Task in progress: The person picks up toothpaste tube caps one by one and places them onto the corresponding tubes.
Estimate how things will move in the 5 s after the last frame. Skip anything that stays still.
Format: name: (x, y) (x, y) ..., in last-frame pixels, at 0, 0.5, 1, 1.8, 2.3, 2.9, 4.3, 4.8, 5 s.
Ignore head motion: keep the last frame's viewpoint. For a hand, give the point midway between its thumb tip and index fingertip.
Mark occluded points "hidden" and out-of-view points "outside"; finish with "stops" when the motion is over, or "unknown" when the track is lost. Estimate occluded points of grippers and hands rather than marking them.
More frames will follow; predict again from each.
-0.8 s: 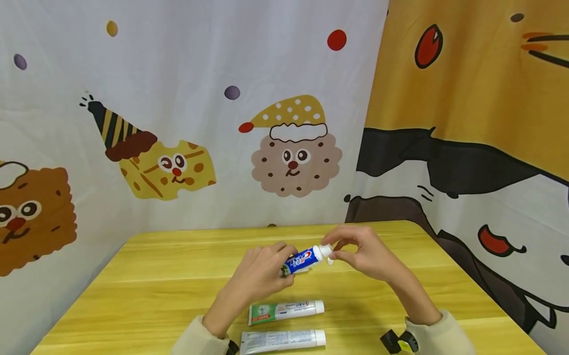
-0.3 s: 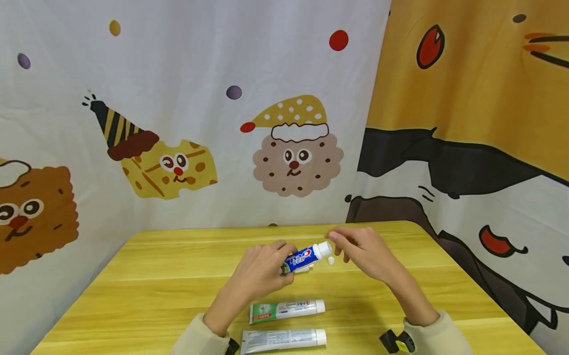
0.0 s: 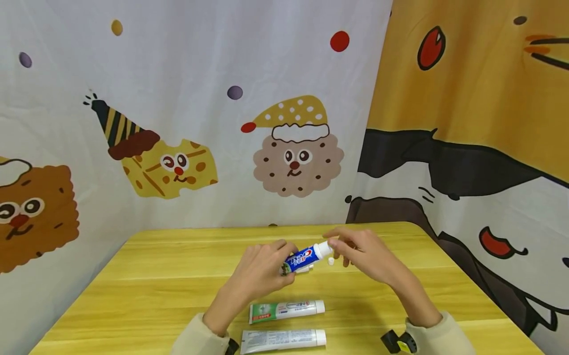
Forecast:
blue and green Crest toothpaste tube: (294, 261) (296, 264) (298, 268) (296, 264) (289, 280) (287, 286) (282, 287) stops
wide white toothpaste cap: (326, 248) (326, 252) (328, 257) (324, 256) (319, 275) (318, 282) stops
small white toothpaste tube: (300, 269) (300, 269) (300, 269) (300, 269) (300, 269) (300, 269) (292, 261) (294, 249) (295, 250)
small white toothpaste cap: (331, 260) (331, 260) (331, 260) (331, 260) (331, 260) (331, 260) (328, 248) (324, 234) (324, 236)
left hand: (297, 266) (299, 268) (299, 272) (299, 267) (291, 284) (295, 287) (287, 267) (290, 256) (292, 258)
right hand: (330, 248) (329, 253) (328, 256) (330, 256) (333, 251) (335, 251) (326, 249) (325, 235) (326, 237)

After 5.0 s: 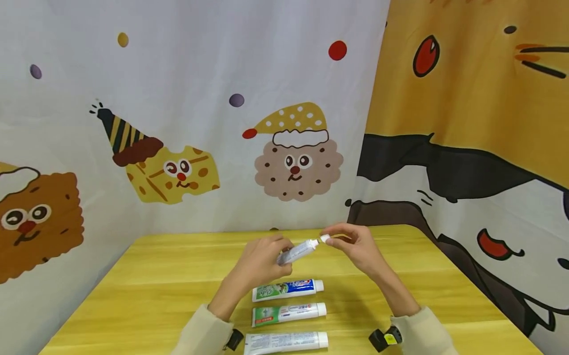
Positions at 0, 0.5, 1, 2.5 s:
right hand: (327, 239) (321, 244) (322, 248) (326, 252)

